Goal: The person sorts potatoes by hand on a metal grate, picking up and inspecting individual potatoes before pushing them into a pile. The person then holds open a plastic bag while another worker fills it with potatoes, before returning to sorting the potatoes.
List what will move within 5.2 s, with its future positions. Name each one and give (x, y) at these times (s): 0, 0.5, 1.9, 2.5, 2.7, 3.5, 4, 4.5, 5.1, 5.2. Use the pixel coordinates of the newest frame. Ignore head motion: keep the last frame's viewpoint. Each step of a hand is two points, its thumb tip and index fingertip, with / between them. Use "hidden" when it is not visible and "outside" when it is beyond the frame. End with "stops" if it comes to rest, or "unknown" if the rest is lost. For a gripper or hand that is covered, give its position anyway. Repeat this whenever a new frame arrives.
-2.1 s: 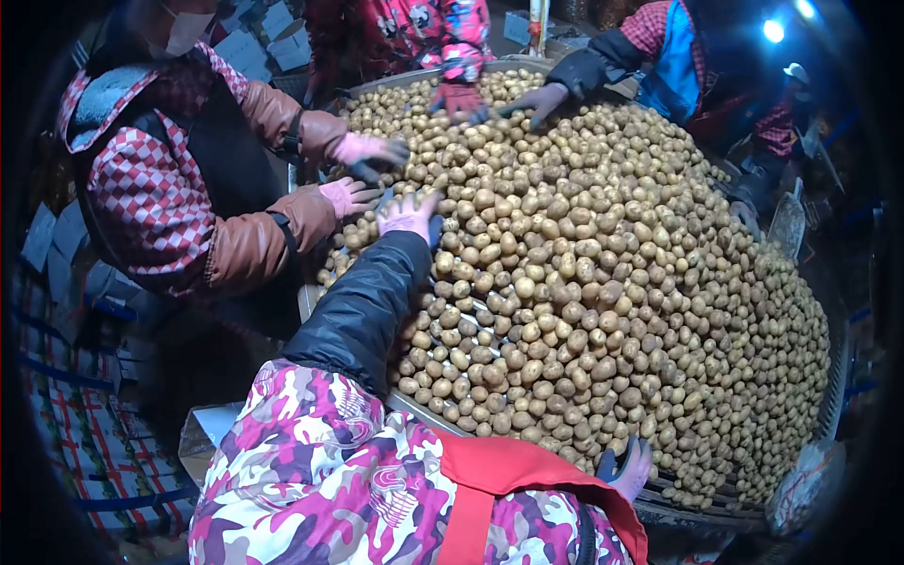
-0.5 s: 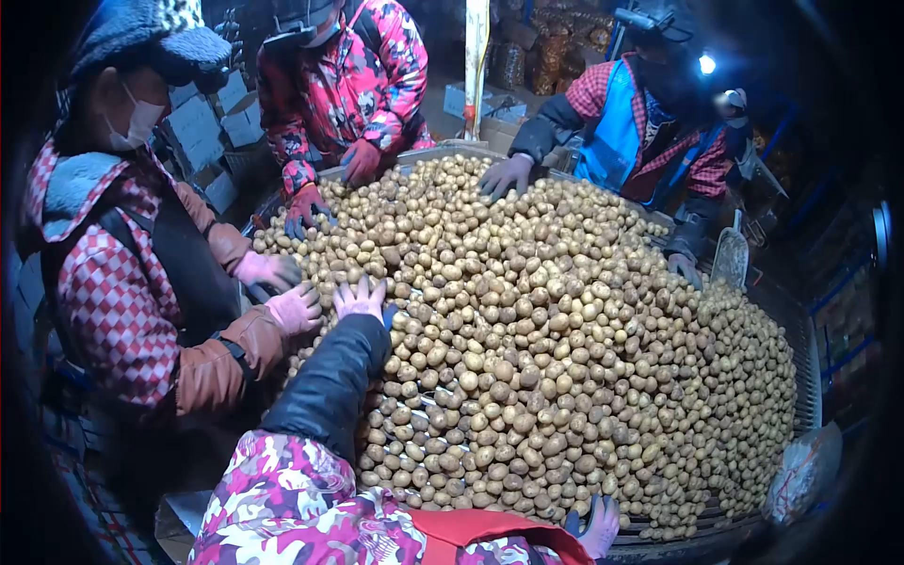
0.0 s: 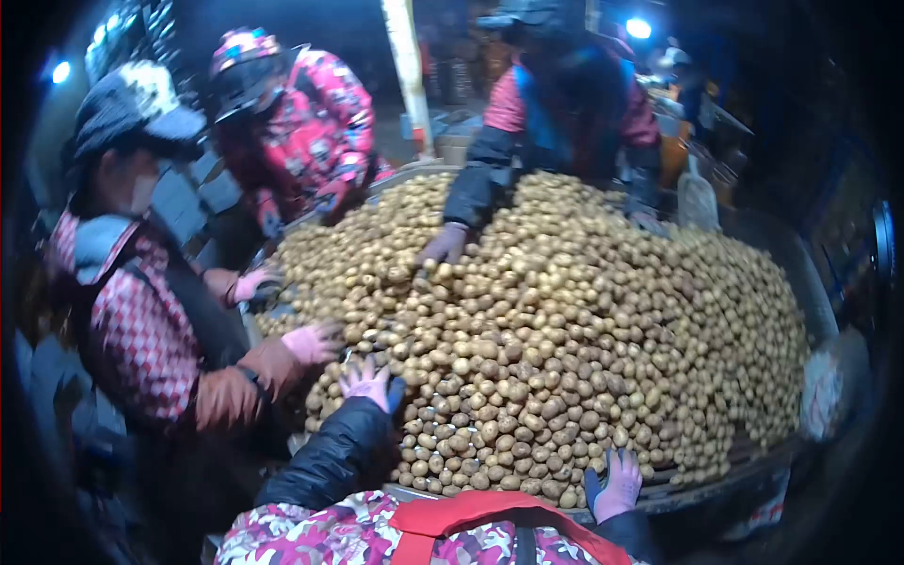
left hand: (401, 386)/(389, 370) (525, 442)/(523, 401) (553, 404)/(546, 357) (520, 316)/(512, 287) (501, 311)/(492, 289) (401, 393)/(377, 370) (486, 446)/(471, 407) (516, 407)/(501, 364) (462, 369)/(438, 337) (465, 386)/(444, 354)
right hand: (587, 479)/(610, 455) (532, 394)/(535, 362) (609, 482)/(629, 457) (615, 484)/(632, 462) (613, 481)/(630, 460) (615, 477)/(628, 458) stops

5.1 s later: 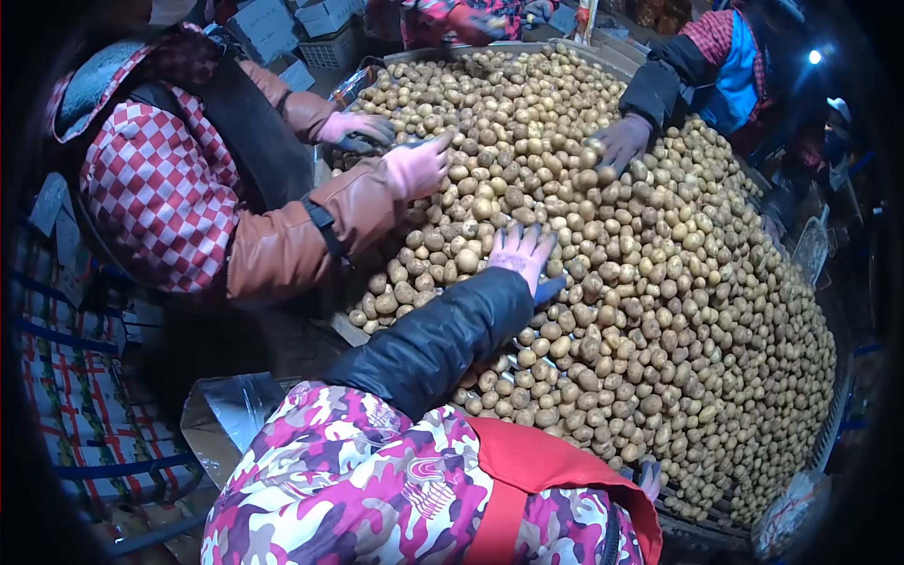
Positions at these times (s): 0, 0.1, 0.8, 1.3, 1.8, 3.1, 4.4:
left hand: (560, 281)/(550, 232) (554, 302)/(548, 255) (638, 446)/(655, 431) (636, 343)/(631, 321) (515, 235)/(515, 201) (507, 320)/(523, 283) (536, 305)/(545, 278)
right hand: (626, 473)/(647, 461) (627, 471)/(648, 459) (619, 473)/(644, 462) (619, 474)/(641, 463) (623, 472)/(647, 458) (623, 472)/(642, 461) (552, 411)/(591, 374)

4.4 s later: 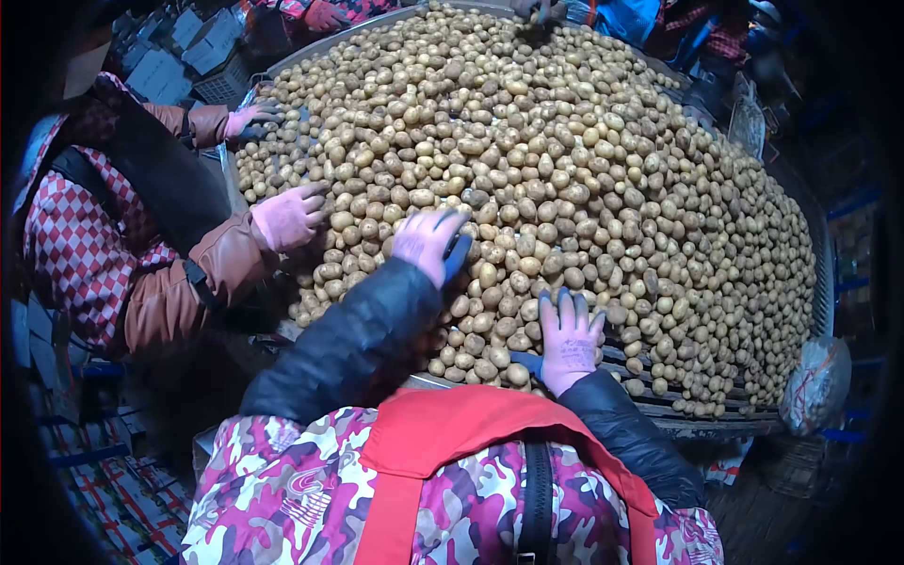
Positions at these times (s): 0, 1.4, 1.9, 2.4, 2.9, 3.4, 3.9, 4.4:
round brown potato: hidden hidden hidden hidden (380, 234) (360, 269) (269, 393) hidden
left hand: (465, 241)/(465, 212) (508, 322)/(505, 340) (494, 346)/(505, 329) (410, 263)/(405, 241) (386, 252)/(375, 224) (372, 288)/(353, 266) (286, 401)/(261, 390) (341, 329)/(308, 301)
right hand: (523, 346)/(549, 296) (485, 348)/(498, 309) (477, 358)/(488, 316) (519, 302)/(550, 261) (527, 316)/(538, 282) (526, 314)/(538, 277) (529, 310)/(537, 278) (570, 342)/(592, 295)

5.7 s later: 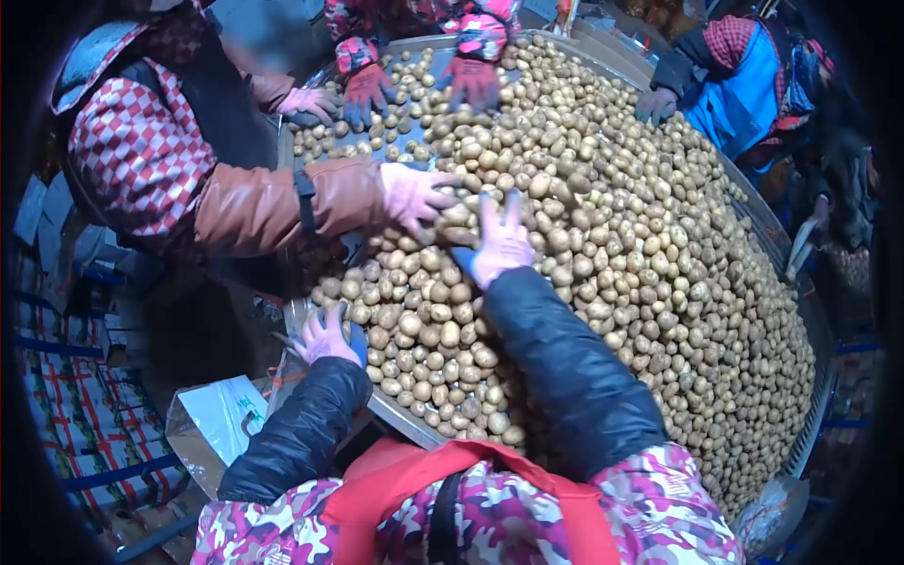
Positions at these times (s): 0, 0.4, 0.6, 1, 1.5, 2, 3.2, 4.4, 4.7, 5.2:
left hand: (356, 333)/(340, 306) (351, 324)/(338, 303) (354, 325)/(339, 303) (352, 330)/(338, 303) (353, 330)/(337, 306) (353, 327)/(338, 304) (349, 325)/(336, 302) (352, 318)/(338, 296) (455, 360)/(444, 333) (772, 432)/(797, 417)
right hand: (455, 249)/(488, 197) (420, 330)/(419, 284) (588, 377)/(607, 341) (623, 333)/(675, 288) (545, 175)/(580, 133) (443, 238)/(449, 205) (678, 322)/(717, 284) (631, 440)/(653, 419) (730, 501)/(738, 499) (797, 435)/(798, 431)

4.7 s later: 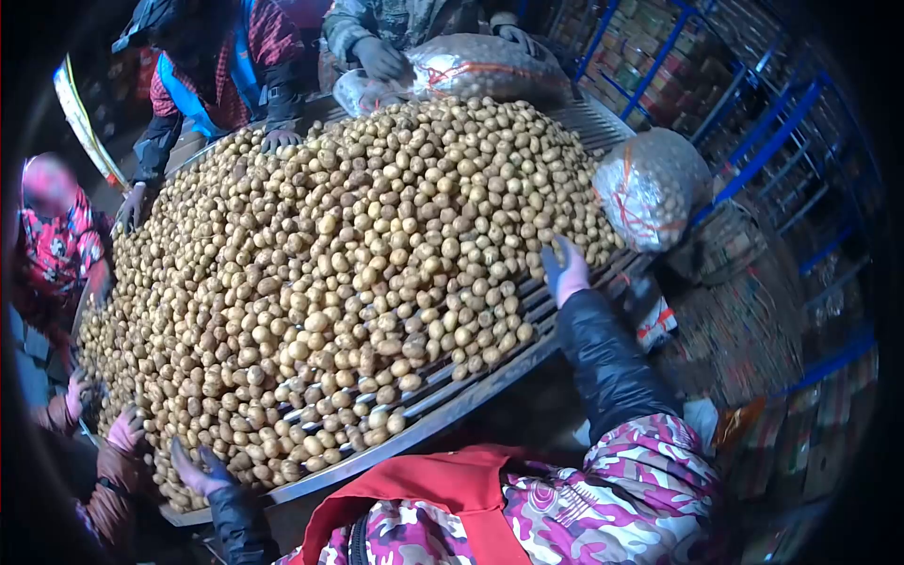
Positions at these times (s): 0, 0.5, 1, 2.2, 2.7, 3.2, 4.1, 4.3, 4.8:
left hand: (196, 446)/(171, 438) (465, 179)/(469, 140) (518, 128)/(508, 119) (291, 213)/(299, 205) (186, 290)/(184, 271) (372, 341)/(380, 300) (474, 330)/(478, 317) (437, 323)/(444, 310) (285, 273)/(283, 250)
right hand: (542, 249)/(554, 237) (541, 137)/(546, 135) (545, 139)/(544, 139) (323, 200)/(350, 188) (213, 263)/(228, 232) (600, 212)/(601, 214) (479, 212)/(480, 219) (405, 206)/(418, 204) (271, 234)/(282, 205)

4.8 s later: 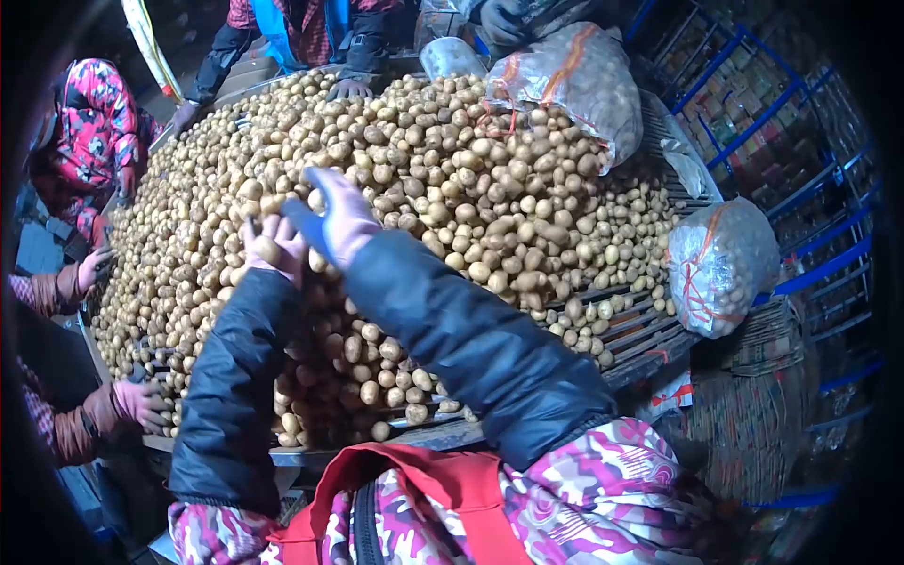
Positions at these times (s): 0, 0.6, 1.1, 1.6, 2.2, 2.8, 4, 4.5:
left hand: (308, 243)/(314, 216) (251, 254)/(234, 231) (485, 366)/(507, 329) (451, 352)/(461, 313) (419, 338)/(428, 290) (421, 319)/(418, 276) (422, 182)/(363, 148) (358, 167)/(301, 144)
right hand: (296, 205)/(318, 172) (630, 249)/(646, 248) (535, 219)/(557, 203) (445, 290)/(446, 238) (613, 186)/(626, 179) (612, 159)/(622, 156) (583, 92)/(575, 86) (431, 81)/(461, 48)

